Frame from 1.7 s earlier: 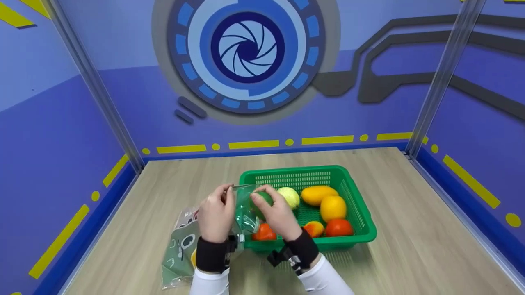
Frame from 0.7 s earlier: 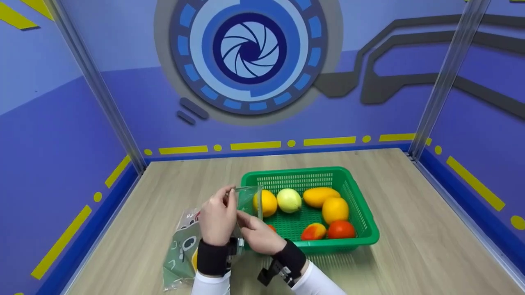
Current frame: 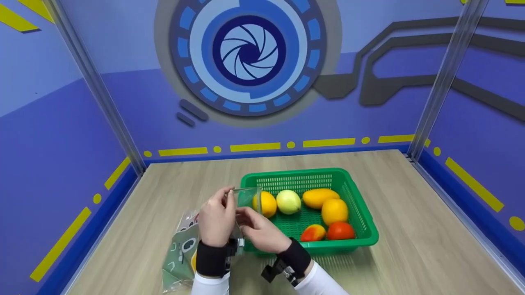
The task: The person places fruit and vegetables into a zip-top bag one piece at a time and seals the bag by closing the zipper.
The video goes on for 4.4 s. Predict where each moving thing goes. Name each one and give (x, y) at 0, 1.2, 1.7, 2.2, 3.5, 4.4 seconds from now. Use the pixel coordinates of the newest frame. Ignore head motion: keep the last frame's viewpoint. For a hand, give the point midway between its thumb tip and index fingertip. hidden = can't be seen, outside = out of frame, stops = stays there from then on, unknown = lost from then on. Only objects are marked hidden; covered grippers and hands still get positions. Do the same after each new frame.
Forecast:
small red-yellow fruit: (313, 234) (313, 234) (313, 234) (314, 235) (298, 203) (275, 205)
right hand: (238, 220) (297, 188) (298, 223) (302, 238) (294, 210) (270, 201)

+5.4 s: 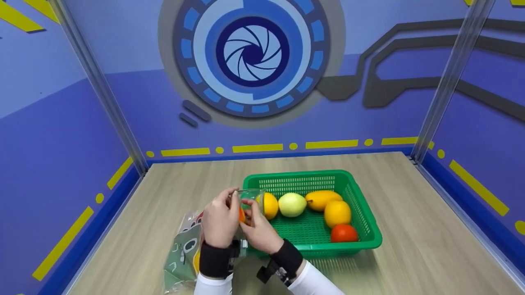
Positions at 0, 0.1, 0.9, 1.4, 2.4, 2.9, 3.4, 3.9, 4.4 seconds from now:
round orange: (267, 206) (267, 206) (267, 206) (267, 206) (261, 205) (261, 207) (261, 199) (275, 179) (272, 197)
right hand: (242, 213) (240, 213) (238, 214) (268, 182) (260, 212) (259, 211) (259, 200) (272, 179) (267, 196)

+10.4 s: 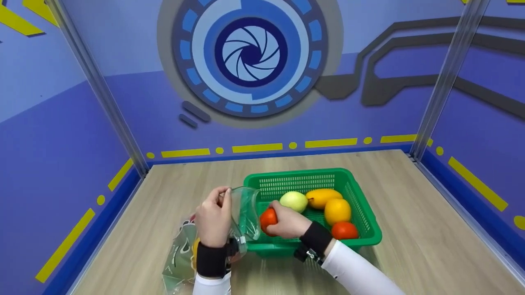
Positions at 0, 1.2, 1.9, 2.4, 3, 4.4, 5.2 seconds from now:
red tomato: (270, 220) (246, 211) hidden hidden hidden hidden hidden
right hand: (271, 223) (244, 212) (234, 213) (236, 211) (252, 199) (282, 205) (285, 212)

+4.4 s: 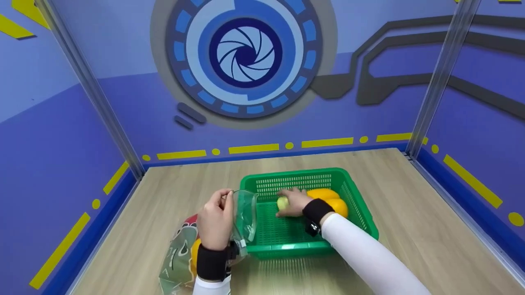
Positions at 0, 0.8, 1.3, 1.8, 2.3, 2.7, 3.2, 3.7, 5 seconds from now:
pale yellow-green apple: (286, 203) (285, 208) (283, 190) (281, 185) (260, 204) (244, 210) hidden hidden hidden
right hand: (279, 206) (282, 212) (279, 192) (277, 182) (257, 200) (245, 208) (233, 214) (234, 212) (282, 183)

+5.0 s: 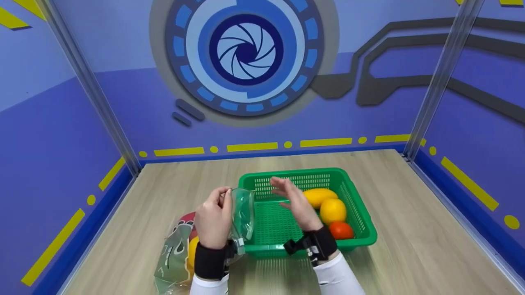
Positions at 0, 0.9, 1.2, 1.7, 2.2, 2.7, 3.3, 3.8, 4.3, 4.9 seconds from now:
long yellow mango: (319, 197) (313, 197) (307, 202) (303, 197) (300, 183) (302, 169) (296, 182) (267, 202) (243, 218) (240, 212)
right hand: (281, 182) (313, 197) (309, 206) (303, 201) (299, 186) (298, 168) (292, 172) (261, 197) (241, 219) (240, 211)

